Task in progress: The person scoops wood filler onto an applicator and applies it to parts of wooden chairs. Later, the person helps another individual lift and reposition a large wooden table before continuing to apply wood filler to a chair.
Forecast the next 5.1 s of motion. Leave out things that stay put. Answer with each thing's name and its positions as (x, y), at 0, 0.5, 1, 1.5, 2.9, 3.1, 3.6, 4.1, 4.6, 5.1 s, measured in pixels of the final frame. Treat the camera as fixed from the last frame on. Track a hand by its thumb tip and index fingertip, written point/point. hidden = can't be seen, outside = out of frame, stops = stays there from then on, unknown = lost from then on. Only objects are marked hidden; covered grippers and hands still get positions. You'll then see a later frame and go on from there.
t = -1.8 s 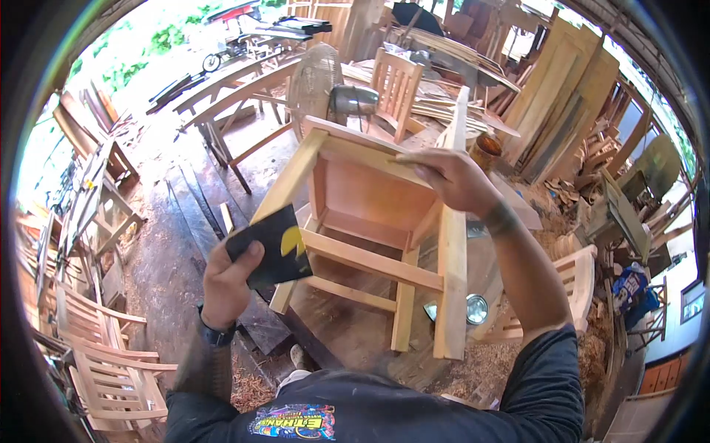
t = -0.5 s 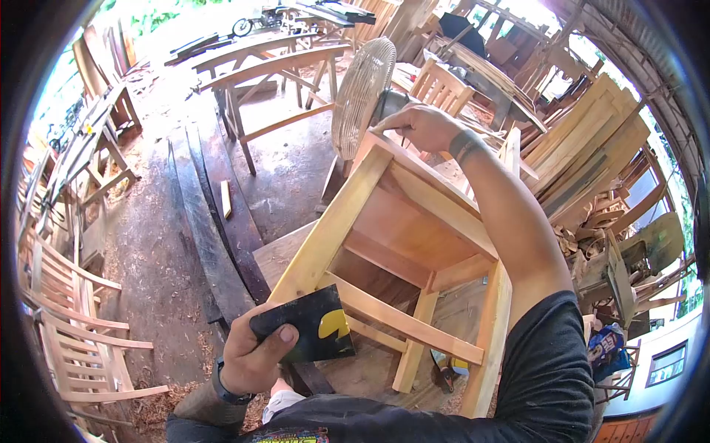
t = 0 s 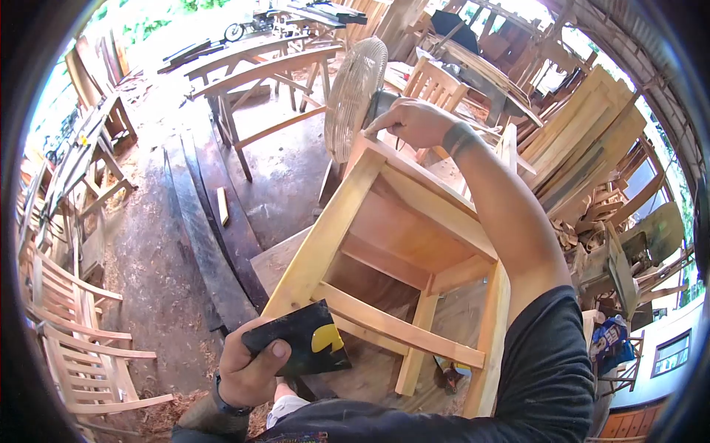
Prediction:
dark metal plate with yellow wood filler: (300, 341) (296, 336) (295, 331) (294, 331) (282, 323) (280, 320) (280, 321) (281, 320) (283, 320) (274, 312)
metal filler scraper: (383, 130) (417, 151) (445, 172) (427, 174) (501, 206) (470, 165) (498, 192) (473, 200) (475, 194) (498, 221)
left hand: (281, 345)/(287, 324) (274, 342)/(268, 313) (270, 335)/(267, 305) (270, 337)/(265, 305) (255, 321)/(261, 298) (255, 318)/(260, 303) (253, 317)/(260, 297) (251, 320)/(263, 300) (254, 317)/(262, 293) (246, 314)/(253, 293)
right hand: (393, 132)/(372, 130) (431, 151)/(405, 154) (458, 177)/(440, 169) (447, 188)/(437, 179) (505, 212)/(487, 200) (478, 177)/(465, 161) (501, 194)/(486, 182) (478, 208)/(469, 196) (488, 196)/(473, 189) (514, 226)/(490, 216)

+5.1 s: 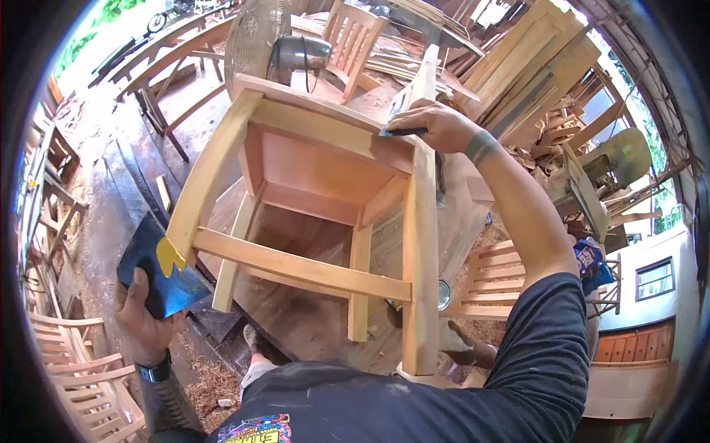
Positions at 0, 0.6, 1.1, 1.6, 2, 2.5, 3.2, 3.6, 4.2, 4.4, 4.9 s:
metal filler scraper: (402, 131) (428, 129) (409, 140) (404, 135) (442, 142) (428, 134) (429, 132) (465, 146) hidden hidden hidden
left hand: (135, 272)/(142, 253) (135, 273)/(149, 258) (134, 271)/(145, 252) (131, 268)/(140, 252) (133, 268)/(142, 252) (132, 266)/(144, 250) (134, 266)/(145, 249) (146, 269)/(154, 255) (176, 288)/(154, 255) (169, 290)/(147, 259) (144, 282)/(156, 262)
right hand: (423, 133)/(390, 127) (438, 137)/(421, 129) (417, 149)/(408, 141) (425, 136)/(398, 130) (454, 147)/(427, 140) (447, 139)/(420, 135) (448, 138)/(420, 133) (482, 150)/(460, 146) (428, 125)/(429, 124) (425, 132)/(427, 128) (414, 131)/(413, 129)

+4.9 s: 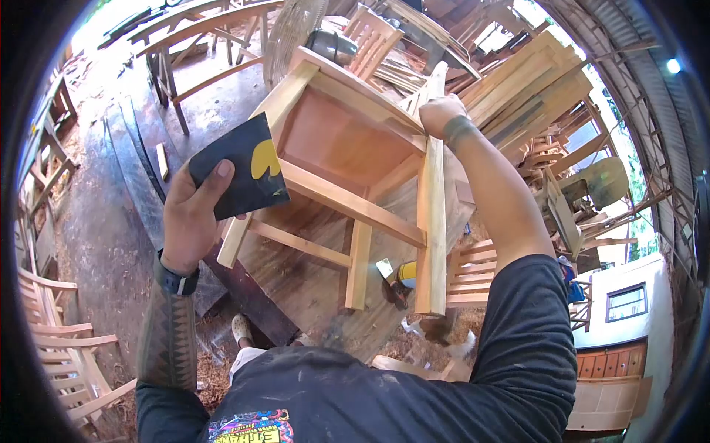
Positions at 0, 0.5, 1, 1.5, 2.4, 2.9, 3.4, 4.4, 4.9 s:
dark metal plate with yellow wood filler: (238, 167) (236, 170) (233, 172) (231, 174) (231, 175) (234, 174) (452, 258) (490, 288) (492, 283)
metal filler scraper: hidden hidden hidden hidden hidden (412, 149) (507, 278) (525, 326) (520, 334)
left hand: (225, 163)/(234, 156) (222, 166)/(232, 158) (221, 165)/(236, 160) (220, 169)/(234, 162) (219, 166)/(234, 158) (222, 171)/(231, 163) (442, 251)/(455, 244) (492, 279)/(498, 278) (496, 276)/(502, 275)
right hand: (434, 121)/(432, 120) (424, 118)/(421, 117) (414, 121)/(418, 122) (414, 115)/(414, 114) (427, 114)/(428, 114) (419, 152)/(418, 144) (501, 302)/(510, 267) (513, 346)/(533, 314) (530, 333)/(529, 317)

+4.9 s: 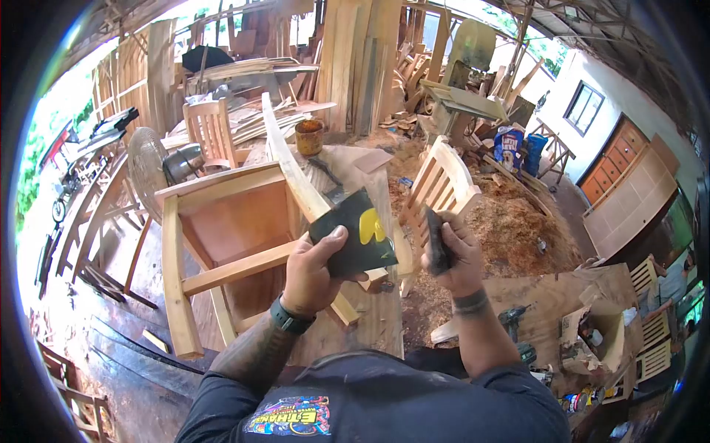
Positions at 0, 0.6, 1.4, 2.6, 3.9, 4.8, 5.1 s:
dark metal plate with yellow wood filler: (354, 234) (402, 266) (305, 223) (315, 231) stops
metal filler scraper: (436, 240) (428, 260) (385, 250) (362, 248) stops
left hand: (342, 230)/(357, 221) (401, 264)/(408, 255) (297, 216)/(298, 211) (289, 200)/(276, 196) (298, 196)/(285, 189) (428, 430)/(427, 417) (429, 437)/(426, 421)
right hand: (447, 230)/(433, 221) (414, 269)/(387, 271) (400, 245)/(393, 241) (404, 363)/(409, 368) outside (486, 441)/(490, 435) (489, 438)/(495, 437)

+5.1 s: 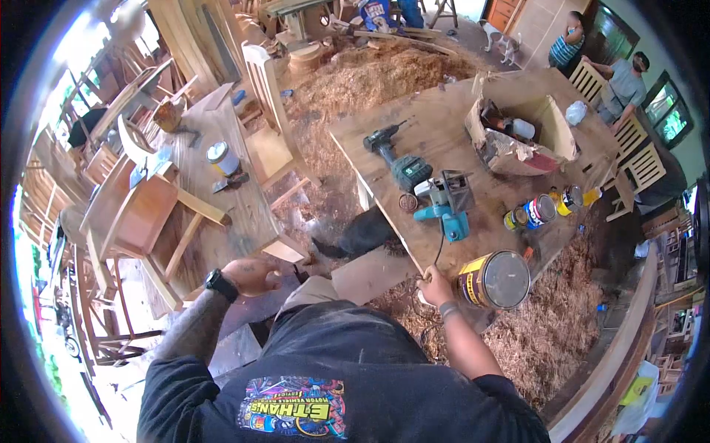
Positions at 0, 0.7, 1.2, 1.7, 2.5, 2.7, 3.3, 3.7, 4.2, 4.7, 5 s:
left hand: (277, 288)/(276, 273) (281, 309)/(275, 299) (265, 287)/(259, 281) (269, 284)/(263, 276) (267, 295)/(264, 290) (274, 286)/(269, 279) (277, 257)/(274, 252) (297, 209)/(297, 208) (336, 114)/(334, 113) (360, 116)/(356, 108) (362, 124)/(356, 113)
right hand: (418, 282)/(426, 279) (418, 286)/(426, 285) (424, 279)/(426, 274) (427, 276)/(430, 268) (428, 275)/(430, 269) (428, 276)/(430, 271) (426, 278)/(429, 273) (427, 277)/(431, 274) (431, 271)/(442, 269) (428, 268)/(441, 269) (427, 275)/(441, 277)

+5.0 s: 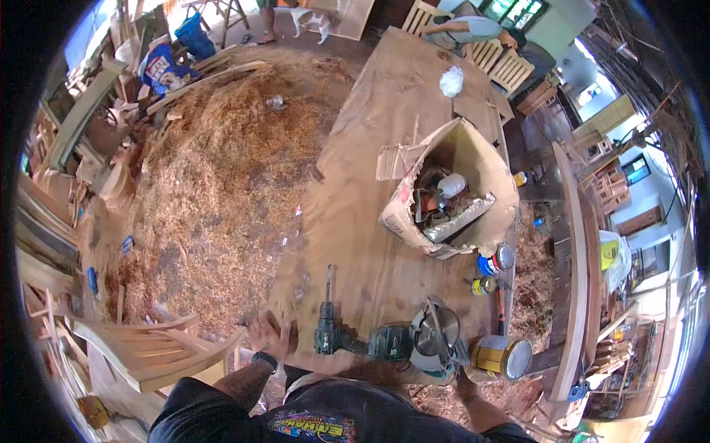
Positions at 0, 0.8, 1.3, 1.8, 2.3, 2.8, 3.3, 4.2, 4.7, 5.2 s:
left hand: (287, 326)/(262, 311) (286, 329)/(265, 316) (277, 322)/(260, 309) (255, 332)/(265, 335) (257, 333)/(269, 335) (260, 334)/(272, 332) (260, 335)/(270, 340) (253, 329)/(260, 331) (262, 327)/(259, 323) (265, 319)/(260, 315)
right hand: (451, 383)/(458, 372) (452, 380)/(456, 365) (449, 384)/(453, 369) (479, 387)/(460, 378) (490, 369)/(481, 360) (489, 366)/(478, 359) (483, 368)/(474, 361) (477, 372)/(462, 363) (466, 360)/(454, 353) (461, 360)/(451, 355)

